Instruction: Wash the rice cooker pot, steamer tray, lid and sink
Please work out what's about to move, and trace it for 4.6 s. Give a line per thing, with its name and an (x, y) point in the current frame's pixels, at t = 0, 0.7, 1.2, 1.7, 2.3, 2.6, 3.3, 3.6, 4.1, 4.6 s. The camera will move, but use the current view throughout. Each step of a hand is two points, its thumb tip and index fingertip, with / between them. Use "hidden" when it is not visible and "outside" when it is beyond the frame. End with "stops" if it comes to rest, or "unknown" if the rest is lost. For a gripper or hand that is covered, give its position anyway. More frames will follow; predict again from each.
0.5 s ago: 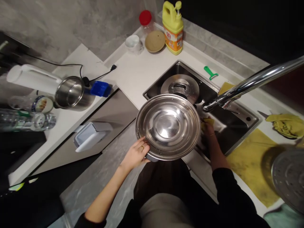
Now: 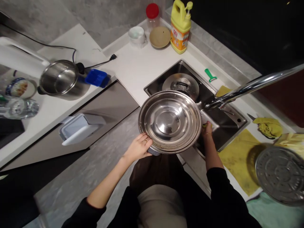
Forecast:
red and steel electric cooker pot: (170, 122) (170, 122) (169, 118) (164, 119) (161, 118) stops
yellow and green sponge: (205, 127) (207, 124) (154, 124) (153, 131) (155, 132) (155, 131) (157, 133) (155, 131) (156, 132) (154, 130)
left hand: (156, 151)/(152, 146) (153, 152)/(157, 147) (156, 151)/(155, 147) (153, 146)/(155, 147) (151, 144)/(154, 146) stops
right hand: (207, 118)/(201, 122) (209, 123)/(213, 118) (161, 127)/(161, 119) (159, 129)/(162, 128) (160, 130)/(162, 126) (158, 132)/(160, 129) (162, 133)/(161, 131) (159, 129)/(160, 128) (162, 132)/(161, 130) (160, 128)/(160, 126)

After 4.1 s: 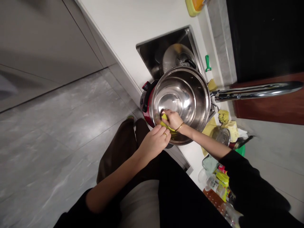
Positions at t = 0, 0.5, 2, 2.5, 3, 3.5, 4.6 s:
red and steel electric cooker pot: (178, 104) (178, 104) (178, 103) (179, 104) (179, 105) (180, 103) (178, 114)
yellow and green sponge: (166, 120) (167, 118) (165, 118) (169, 122) (170, 121) (166, 120) (174, 98)
right hand: (162, 118)/(160, 116) (163, 113)/(162, 111) (163, 116)/(159, 115) (164, 118)/(161, 118) (170, 121)/(167, 118) (164, 118)/(161, 116) (174, 93)/(172, 92)

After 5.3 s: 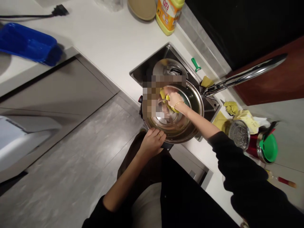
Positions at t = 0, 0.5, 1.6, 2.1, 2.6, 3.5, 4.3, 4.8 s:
yellow and green sponge: (170, 102) (172, 103) (169, 108) (164, 104) (170, 106) (160, 105) (160, 102) (156, 106)
right hand: (168, 101)/(167, 99) (170, 101)/(170, 98) (166, 105)/(167, 101) (165, 104)/(161, 104) (170, 102)/(167, 103) (161, 109)/(158, 103) (164, 105)/(161, 103) (159, 107)/(156, 106)

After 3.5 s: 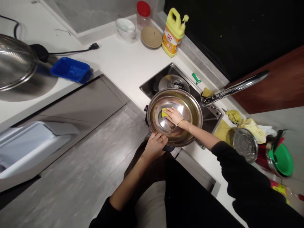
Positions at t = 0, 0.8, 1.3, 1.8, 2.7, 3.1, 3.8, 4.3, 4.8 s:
red and steel electric cooker pot: (174, 118) (174, 118) (174, 116) (174, 116) (173, 119) (172, 118) (179, 114) (192, 119) (183, 121)
yellow and green sponge: (165, 113) (164, 110) (160, 113) (162, 126) (171, 127) (171, 128) (214, 121) (188, 113) (184, 101)
left hand: (165, 145)/(166, 143) (164, 144)/(166, 143) (164, 143)/(166, 141) (165, 143)/(165, 141) (166, 143)/(166, 141) (167, 144)/(166, 141) (174, 136)/(172, 131) (194, 124)/(185, 117) (176, 122)/(166, 118)
right hand: (166, 116)/(163, 111) (168, 113)/(165, 112) (163, 115)/(161, 114) (165, 125)/(163, 125) (175, 127)/(174, 126) (175, 127)/(173, 125) (224, 122)/(226, 114) (199, 120)/(199, 113) (197, 106)/(193, 101)

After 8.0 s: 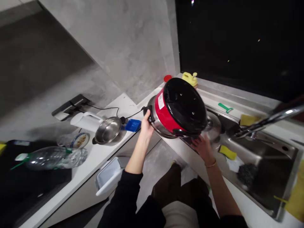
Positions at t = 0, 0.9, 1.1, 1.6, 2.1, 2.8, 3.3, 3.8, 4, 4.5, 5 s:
red and steel electric cooker pot: (177, 109) (159, 99) (158, 100) (159, 101) (154, 103) (149, 102) (143, 100) (146, 100) (147, 100) (148, 101) (143, 98)
black power cord with plug: (142, 109) (142, 109) (142, 109) (142, 109) (142, 109) (143, 109) (137, 106) (135, 108) (131, 106) stops
left hand: (151, 109)/(155, 109) (167, 108)/(165, 104) (163, 114)/(163, 111) (158, 113)/(158, 115) (141, 112)/(144, 112) (140, 110)/(141, 110) (134, 108)/(136, 108) (131, 110)/(134, 110) (127, 109)/(130, 109) stops
right hand: (205, 135)/(198, 133) (191, 107)/(186, 108) (173, 105)/(171, 108) (166, 110)/(166, 111) (166, 102)/(177, 97) (149, 113)/(154, 115) (139, 98)/(145, 100) (138, 98)/(142, 98) unknown

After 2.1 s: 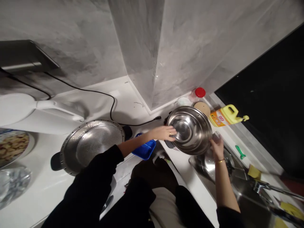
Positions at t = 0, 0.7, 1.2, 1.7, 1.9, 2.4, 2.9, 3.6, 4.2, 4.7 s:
red and steel electric cooker pot: (189, 130) (183, 127) (180, 124) (180, 121) (180, 121) (181, 122) (182, 122) (184, 126) (185, 129) (190, 126)
black power cord with plug: (158, 118) (158, 120) (159, 120) (157, 123) (151, 118) (152, 119) (151, 117) (156, 120) (156, 121) (157, 123)
left hand: (169, 137)/(175, 141) (155, 121)/(154, 119) (156, 124)/(156, 122) (153, 127)/(154, 125) (147, 125)/(149, 123) (149, 125)/(150, 123) (149, 123)/(150, 121) (156, 125)/(155, 123) (155, 126)/(154, 124) (156, 128)/(155, 127)
right hand: (209, 138)/(217, 133) (185, 147)/(188, 150) (177, 119)/(181, 122) (168, 112)/(170, 111) unknown

